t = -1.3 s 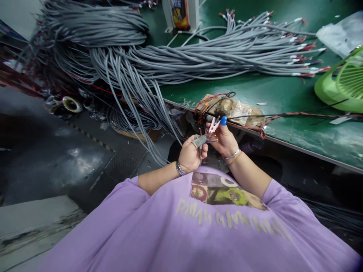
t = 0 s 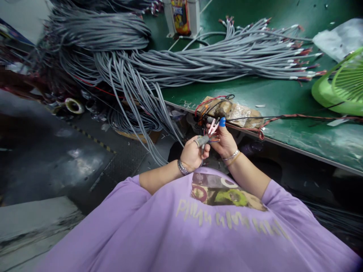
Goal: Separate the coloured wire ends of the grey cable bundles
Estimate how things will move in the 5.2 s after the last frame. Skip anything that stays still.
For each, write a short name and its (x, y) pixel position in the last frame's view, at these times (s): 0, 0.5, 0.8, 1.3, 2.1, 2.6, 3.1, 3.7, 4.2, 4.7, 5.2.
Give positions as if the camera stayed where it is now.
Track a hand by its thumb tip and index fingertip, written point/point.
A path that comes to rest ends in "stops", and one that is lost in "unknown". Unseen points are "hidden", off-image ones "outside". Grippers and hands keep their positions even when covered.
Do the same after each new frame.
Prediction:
grey cable with coloured wire ends: (206, 138) (205, 140) (205, 140) (202, 140) (205, 138) (203, 142) (203, 144) (201, 146) (200, 145) (202, 146) (204, 147)
left hand: (209, 135)/(205, 141) (208, 137)/(202, 143) (208, 138)/(201, 144) (205, 139)/(198, 144) (209, 135)/(202, 141) (205, 140)/(199, 145) (205, 145)/(200, 149) (204, 144)/(198, 149) (203, 144)/(198, 149) (209, 145)/(204, 151) (209, 147)/(205, 150)
right hand: (218, 114)/(212, 124) (221, 114)/(212, 124) (223, 114)/(213, 125) (222, 118)/(214, 127) (219, 113)/(213, 124) (227, 117)/(213, 127) (204, 143)/(206, 142) (215, 134)/(219, 136) (203, 142)/(204, 142) (212, 140)/(211, 142) (211, 132)/(214, 137)

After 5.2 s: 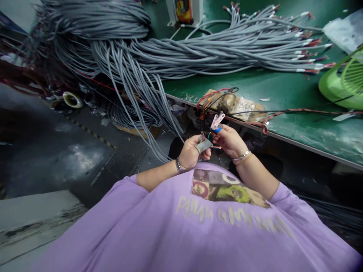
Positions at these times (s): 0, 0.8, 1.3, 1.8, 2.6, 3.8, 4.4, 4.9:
left hand: (212, 141)/(207, 144) (215, 134)/(209, 140) (218, 145)/(211, 149) (212, 133)/(208, 139) (209, 137)/(208, 144) (210, 140)/(207, 146) (213, 142)/(209, 148) (209, 138)/(206, 147)
right hand: (213, 126)/(216, 132) (230, 107)/(214, 119) (211, 141)/(212, 140) (214, 141)/(215, 135) (211, 134)/(214, 138) (216, 131)/(214, 137) (207, 135)/(209, 139) (208, 139)/(212, 138)

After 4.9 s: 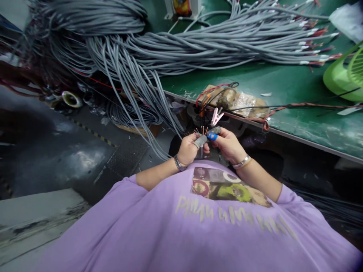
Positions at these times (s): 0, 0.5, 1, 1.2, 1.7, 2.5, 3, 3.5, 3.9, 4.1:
grey cable with coloured wire ends: (202, 138) (201, 137) (204, 133) (205, 132) (206, 132) (206, 136) (206, 138) (205, 138) (203, 135) (203, 132)
left hand: (208, 136)/(206, 145) (205, 134)/(203, 142) (212, 133)/(207, 140) (212, 132)/(208, 137) (214, 132)/(208, 138) (214, 136)/(209, 140) (214, 140)/(208, 146) (211, 138)/(207, 145) (209, 135)/(206, 141) (211, 131)/(209, 137)
right hand: (208, 137)/(211, 136) (208, 138)/(213, 139) (224, 110)/(214, 122) (228, 105)/(212, 118) (228, 102)/(213, 115) (230, 103)/(212, 119) (210, 136)/(211, 134) (209, 135)/(212, 135) (221, 112)/(214, 124) (224, 111)/(217, 122)

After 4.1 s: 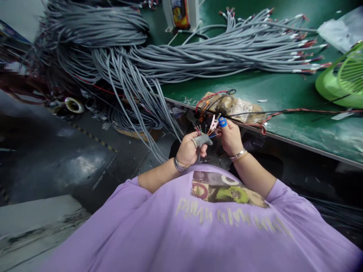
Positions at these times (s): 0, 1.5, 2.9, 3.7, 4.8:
left hand: (210, 136)/(209, 141) (210, 134)/(206, 141) (210, 141)/(207, 149) (214, 135)/(208, 142) (211, 135)/(207, 141)
right hand: (222, 117)/(216, 127) (222, 109)/(211, 120) (208, 138)/(211, 141) (225, 107)/(211, 122) (221, 110)/(212, 123)

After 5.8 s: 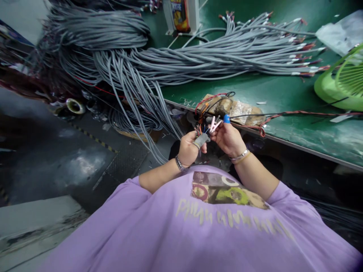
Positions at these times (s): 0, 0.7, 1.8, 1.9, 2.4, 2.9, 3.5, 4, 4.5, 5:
grey cable with coloured wire ends: (202, 135) (204, 138) (202, 136) (202, 136) (205, 136) (204, 137) (199, 141) (199, 159) hidden hidden
left hand: (207, 133)/(204, 140) (212, 138)/(208, 144) (207, 135)/(205, 143) (208, 135)/(207, 141) (211, 135)/(208, 141) (211, 137)/(207, 144) (204, 141)/(204, 147) (215, 142)/(210, 138) (192, 91)/(194, 86) (219, 70)/(225, 47)
right hand: (223, 110)/(214, 124) (225, 111)/(212, 125) (220, 114)/(214, 127) (221, 116)/(218, 128) (228, 111)/(212, 125) (223, 109)/(212, 120) (232, 116)/(218, 128) unknown

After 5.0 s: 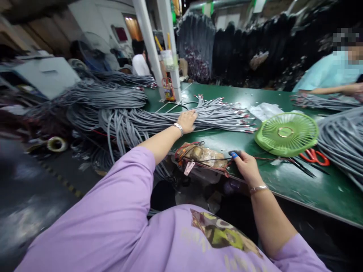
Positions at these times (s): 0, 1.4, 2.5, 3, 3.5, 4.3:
bunch of grey cables: hidden (189, 122) (180, 100) (189, 139) (185, 103) (130, 150)
left hand: (195, 127)/(197, 115) (190, 130)/(190, 121) (185, 105)/(181, 105) (184, 147)/(187, 144) (197, 108)/(186, 109) (145, 141)/(140, 149)

